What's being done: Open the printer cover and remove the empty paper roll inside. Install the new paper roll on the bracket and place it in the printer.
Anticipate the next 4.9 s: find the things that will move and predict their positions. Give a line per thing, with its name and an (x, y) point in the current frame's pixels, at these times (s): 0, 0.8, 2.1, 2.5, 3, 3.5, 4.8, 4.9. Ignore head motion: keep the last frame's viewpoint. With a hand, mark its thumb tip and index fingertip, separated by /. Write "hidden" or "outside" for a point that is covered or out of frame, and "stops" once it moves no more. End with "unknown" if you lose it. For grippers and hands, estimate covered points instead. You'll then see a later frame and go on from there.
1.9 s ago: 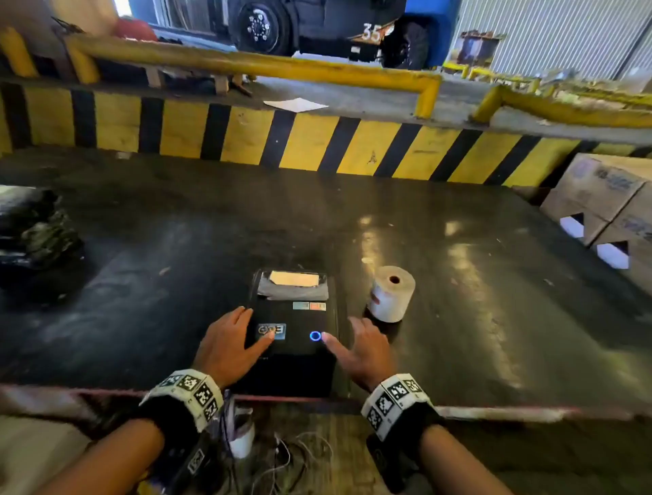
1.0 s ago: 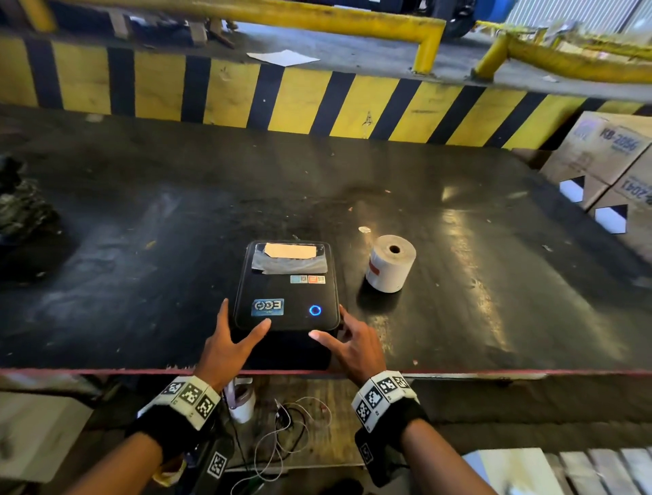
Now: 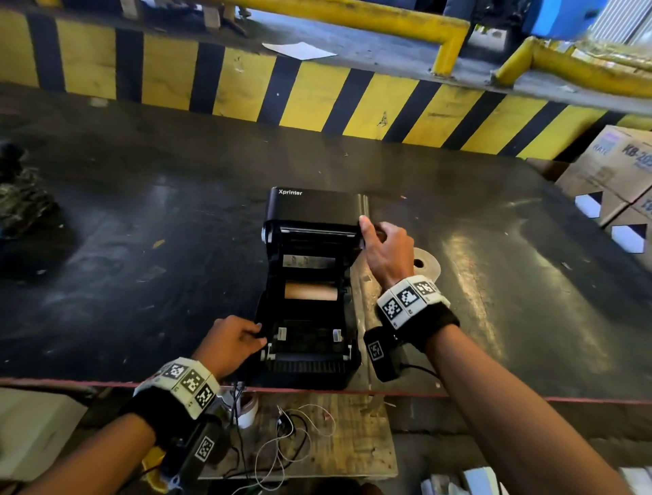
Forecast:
white paper roll: (425, 266) (425, 266) (425, 266) (425, 266) (425, 266) (412, 271) (493, 265) (489, 269)
empty brown cardboard core: (311, 292) (312, 289) (469, 331) (425, 329) (421, 334) stops
black roll holder spindle: (340, 293) (340, 290) (499, 326) (473, 319) (453, 326) hidden (549, 318) (549, 318)
black spindle end guide: hidden (284, 287) (411, 316) hidden hidden hidden hidden hidden
orange tape strip: (396, 282) (396, 282) (396, 282) (396, 282) (396, 282) hidden (501, 267) (497, 272)
left hand: (266, 339)/(262, 328) (284, 291)/(282, 287) (423, 322)/(412, 308) (426, 333)/(419, 326) (424, 336)/(408, 327) (395, 290)/(392, 295) (503, 249)/(457, 250) (499, 254)/(455, 255)
right hand: (364, 215)/(366, 237) (336, 301)/(341, 277) (493, 325)/(496, 321) (489, 314)/(488, 311) (454, 329)/(452, 324) (403, 286)/(410, 273) (511, 256)/(495, 256) (503, 258)/(494, 262)

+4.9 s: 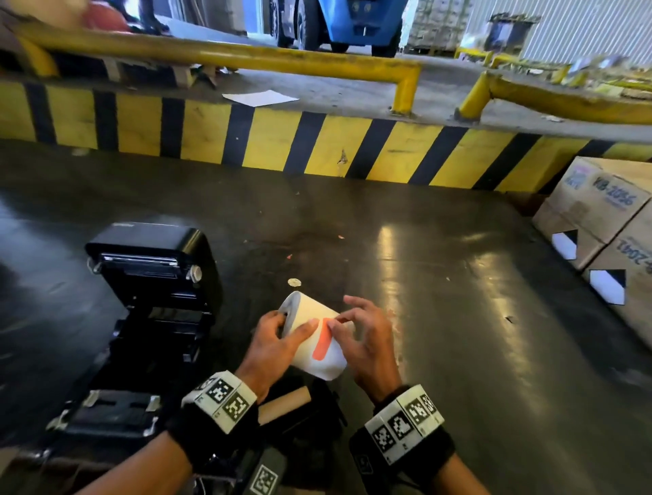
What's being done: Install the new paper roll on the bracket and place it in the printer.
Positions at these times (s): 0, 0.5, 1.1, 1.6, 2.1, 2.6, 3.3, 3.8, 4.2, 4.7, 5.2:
white paper roll: (314, 335) (309, 355) (281, 375) (252, 375) (238, 352) (255, 329) (288, 323) (310, 332) (330, 344) (336, 342) (316, 335)
black roll holder spindle: (318, 412) (318, 412) (318, 412) (318, 412) (298, 380) (276, 340) (304, 324) (301, 325) (299, 325) (301, 316) (258, 308)
orange tape strip: (323, 339) (325, 376) (376, 443) stops
left hand: (320, 317)/(301, 314) (305, 330)/(305, 347) (271, 351)/(272, 365) (239, 351)/(240, 364) (220, 328)/(219, 335) (231, 306)/(242, 310) (271, 300)/(267, 299) (299, 306)/(283, 308) (258, 370)/(264, 371) (275, 395)/(266, 376) (278, 339)/(276, 320)
right hand: (327, 322)/(333, 325) (331, 361)/(330, 362) (371, 429)/(381, 434) (330, 396)/(350, 410) (357, 367)/(364, 373) (365, 340)/(371, 343) (319, 338)/(327, 309) (328, 312)/(325, 305) (357, 320)/(338, 328) (362, 322)/(344, 328) (338, 312)/(324, 320)

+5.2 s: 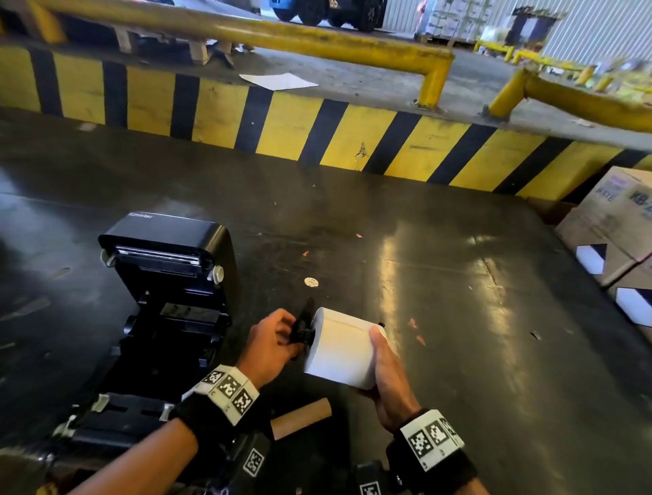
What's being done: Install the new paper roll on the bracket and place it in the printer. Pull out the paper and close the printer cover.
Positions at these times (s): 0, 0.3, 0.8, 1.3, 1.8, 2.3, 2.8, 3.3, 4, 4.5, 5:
white paper roll: (344, 348) (308, 341) (237, 343) (131, 334) (153, 345) (161, 349) (154, 351) (150, 352) (153, 358) stops
black roll holder spindle: (308, 335) (266, 327) hidden hidden hidden hidden hidden hidden hidden hidden hidden
black spindle end guide: (303, 325) (268, 318) (198, 333) hidden hidden hidden hidden hidden hidden hidden hidden
left hand: (301, 349)/(301, 329) (263, 340)/(267, 307) (183, 345)/(199, 317) (105, 315)/(125, 326) (128, 335)/(136, 331) (136, 340)/(138, 338) (127, 357)/(123, 355) (111, 380)/(100, 379) (112, 391)/(99, 380) (122, 387)/(104, 372) (112, 393)/(107, 373)
right hand: (371, 326)/(354, 333) (341, 317)/(322, 328) (261, 318)/(255, 317) (143, 316)/(156, 291) (154, 341)/(201, 315) (166, 348)/(206, 322) (155, 352)/(191, 344) (164, 376)/(174, 396) (167, 392)/(170, 396) (165, 391)/(169, 400) (164, 392)/(163, 401)

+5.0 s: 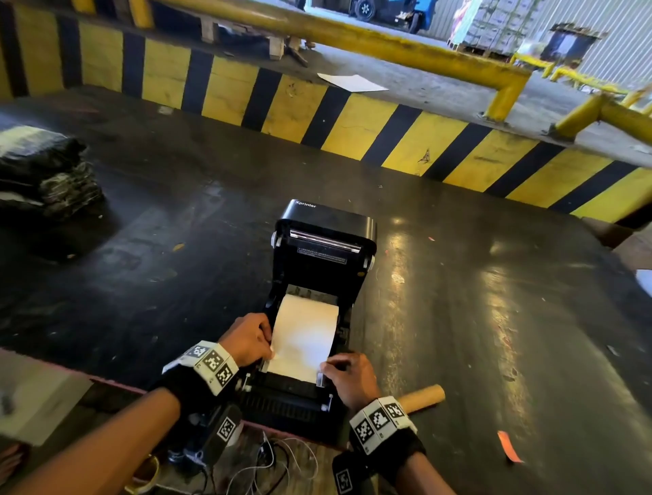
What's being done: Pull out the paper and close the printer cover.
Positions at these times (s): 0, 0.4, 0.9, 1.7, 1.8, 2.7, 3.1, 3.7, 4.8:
white paper roll: (305, 332) (304, 330) (305, 331) (306, 335) (305, 334) (303, 337) (303, 338) (300, 348) (304, 318)
left hand: (271, 358)/(268, 341) (269, 355)/(269, 340) (267, 352)/(269, 340) (277, 372)/(286, 364) (274, 382)/(289, 371) (265, 395)/(272, 395) (268, 401)/(280, 396) (245, 457)/(262, 447) (302, 210)/(303, 187)
right hand: (316, 363)/(314, 370) (315, 358)/(316, 364) (320, 362)/(321, 369) (315, 377)/(315, 377) (305, 395)/(303, 392) (306, 411)/(309, 417) (306, 420)/(304, 417) (300, 466)/(290, 452) (356, 226)/(363, 213)

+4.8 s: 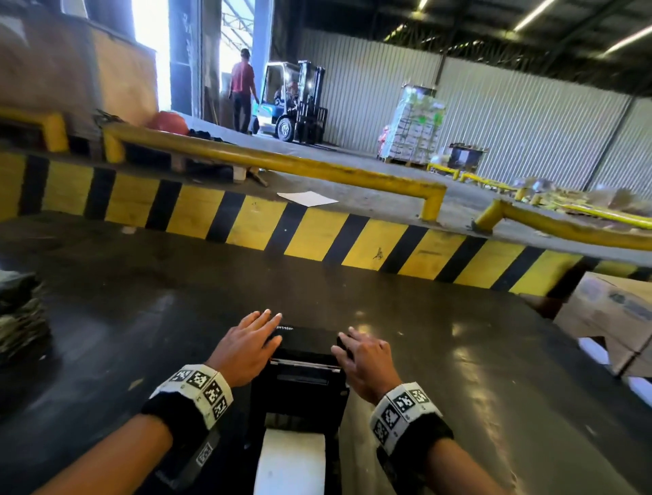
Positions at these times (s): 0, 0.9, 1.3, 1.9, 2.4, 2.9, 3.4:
black label printer cover: (303, 362) (295, 460) (292, 489) stops
left hand: (281, 335)/(279, 311) outside/(254, 472) outside outside outside stops
right hand: (334, 344)/(339, 328) outside/(342, 450) outside outside outside outside outside

